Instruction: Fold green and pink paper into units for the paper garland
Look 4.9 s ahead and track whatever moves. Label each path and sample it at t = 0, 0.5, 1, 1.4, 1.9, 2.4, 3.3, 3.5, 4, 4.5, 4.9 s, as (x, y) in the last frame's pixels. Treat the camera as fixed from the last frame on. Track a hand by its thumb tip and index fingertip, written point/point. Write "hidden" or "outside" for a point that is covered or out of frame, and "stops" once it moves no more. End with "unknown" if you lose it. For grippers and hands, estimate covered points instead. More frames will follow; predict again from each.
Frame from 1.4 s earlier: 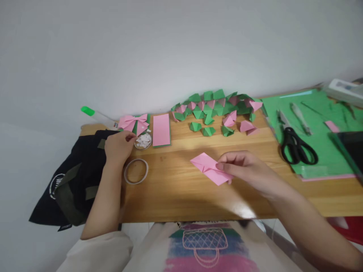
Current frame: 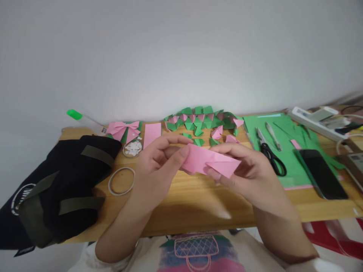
folded pink paper: (208, 162) (207, 168) (206, 167) (203, 158) (199, 159) (194, 157) (195, 168) (192, 163) (194, 160) (195, 162) (199, 166)
left hand: (189, 146)/(191, 143) (198, 156)/(199, 155) (199, 157)/(202, 157) (202, 164)/(196, 140) (199, 161)/(194, 144) (190, 156)/(182, 139) (181, 172)/(176, 163) (184, 162)/(175, 150) (190, 158)/(178, 148) (193, 160)/(186, 147) (207, 173)/(199, 154)
right hand: (206, 171)/(206, 157) (205, 175)/(206, 168) (207, 161)/(214, 176) (207, 158)/(208, 163) (210, 158)/(210, 174) (209, 171)/(211, 160) (215, 178)/(218, 179) (211, 180)/(218, 183) (214, 176)/(216, 184) (205, 177)/(216, 187) (205, 171)/(204, 175)

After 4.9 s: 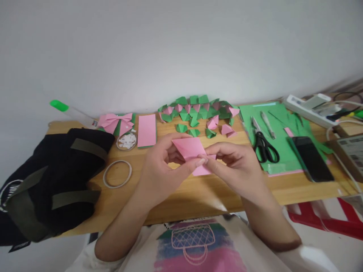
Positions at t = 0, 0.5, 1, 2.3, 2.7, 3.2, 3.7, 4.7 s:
folded pink paper: (194, 153) (198, 157) (201, 157) (214, 170) (209, 158) (211, 160) (211, 163) (208, 165)
left hand: (202, 160)/(194, 141) (186, 158)/(191, 146) (200, 157)/(199, 153) (201, 172)/(241, 162) (205, 166)/(219, 164) (209, 168)/(222, 171) (209, 172)/(221, 180) (207, 174)/(204, 152)
right hand: (200, 158)/(198, 162) (205, 158)/(205, 162) (206, 161)/(207, 163) (221, 151)/(210, 146) (219, 151)/(210, 143) (216, 161)/(213, 146) (217, 161)/(213, 146) (212, 169)/(209, 142)

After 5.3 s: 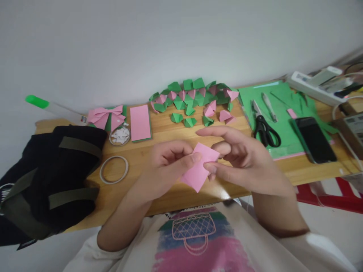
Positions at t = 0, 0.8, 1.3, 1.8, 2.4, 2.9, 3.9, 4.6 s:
folded pink paper: (200, 166) (195, 144) (186, 116) (186, 124) (182, 120) (181, 101) (185, 108) (181, 107)
left hand: (203, 154)/(194, 171) (190, 129)/(181, 153) (177, 101)/(182, 122) (175, 109)/(172, 132) (169, 108)/(171, 125) (170, 93)/(173, 116) (177, 100)/(178, 124) (173, 102)/(178, 120)
right hand: (204, 168)/(197, 135) (189, 153)/(202, 159) (176, 118)/(186, 133) (178, 120)/(194, 139) (175, 118)/(191, 144) (217, 71)/(187, 114) (187, 79)/(180, 101) (185, 92)/(182, 103)

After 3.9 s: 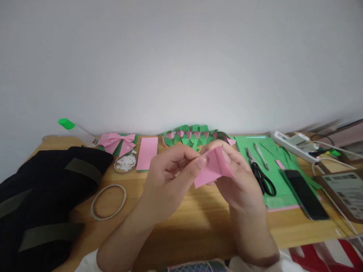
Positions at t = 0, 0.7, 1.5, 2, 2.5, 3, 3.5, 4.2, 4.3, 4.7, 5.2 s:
folded pink paper: (213, 166) (207, 162) (206, 162) (198, 155) (203, 146) (210, 147) (210, 152) (209, 157) (210, 157) (211, 159) (207, 168)
left hand: (205, 157)/(204, 175) (200, 156)/(203, 170) (206, 163)/(204, 171) (203, 156)/(194, 142) (195, 148)/(197, 143) (202, 154)/(210, 142) (201, 155)/(208, 149) (204, 156)/(210, 155) (204, 157)/(209, 158) (205, 157)/(210, 159) (204, 155)/(209, 170)
right hand: (220, 152)/(209, 160) (212, 153)/(209, 160) (211, 152)/(210, 162) (206, 152)/(210, 161) (205, 150)/(206, 156) (208, 151)/(207, 155) (207, 157)/(213, 145) (209, 158)/(210, 163) (209, 159)/(210, 164) (208, 158)/(214, 163) (204, 168)/(208, 174)

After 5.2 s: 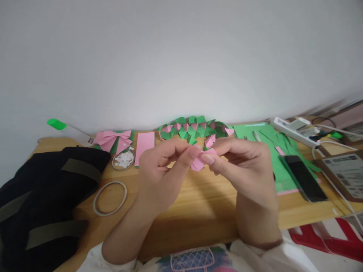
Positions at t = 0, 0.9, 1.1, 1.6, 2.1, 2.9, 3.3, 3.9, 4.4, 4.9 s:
folded pink paper: (200, 159) (202, 163) (199, 161) (200, 158) (201, 160) (201, 161) (200, 160) (199, 156) (202, 147) (205, 148)
left hand: (197, 146)/(203, 161) (200, 152)/(201, 166) (198, 148)/(199, 163) (197, 146)/(200, 162) (198, 148)/(202, 161) (200, 151)/(201, 165) (199, 149)/(200, 163) (200, 146)/(201, 157) (202, 150)/(204, 150) (203, 152)/(214, 151)
right hand: (198, 160)/(202, 166) (211, 154)/(210, 167) (207, 153)/(206, 163) (210, 148)/(208, 162) (211, 151)/(208, 161) (206, 158)/(209, 161) (206, 157)/(205, 159) (202, 155)/(203, 163) (207, 149)/(202, 143) (209, 151)/(201, 145)

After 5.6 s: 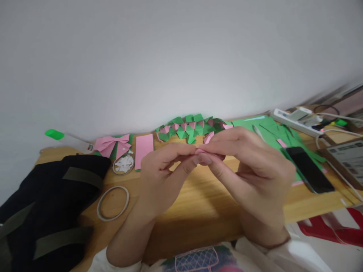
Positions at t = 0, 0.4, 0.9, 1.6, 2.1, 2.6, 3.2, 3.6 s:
folded pink paper: (202, 152) (201, 152) (204, 152) (198, 148) (193, 150) (194, 154) stops
left hand: (202, 156)/(207, 153) (202, 155)/(209, 154) (201, 152)/(207, 153) (200, 152)/(197, 151) (191, 143)/(190, 145) (191, 146)/(196, 153) stops
right hand: (203, 154)/(198, 154) (203, 152)/(198, 153) (196, 150)/(193, 151) (194, 146)/(194, 151) (195, 145)/(194, 151) (197, 149)/(197, 155) (202, 147)/(201, 155) (199, 150)/(198, 158)

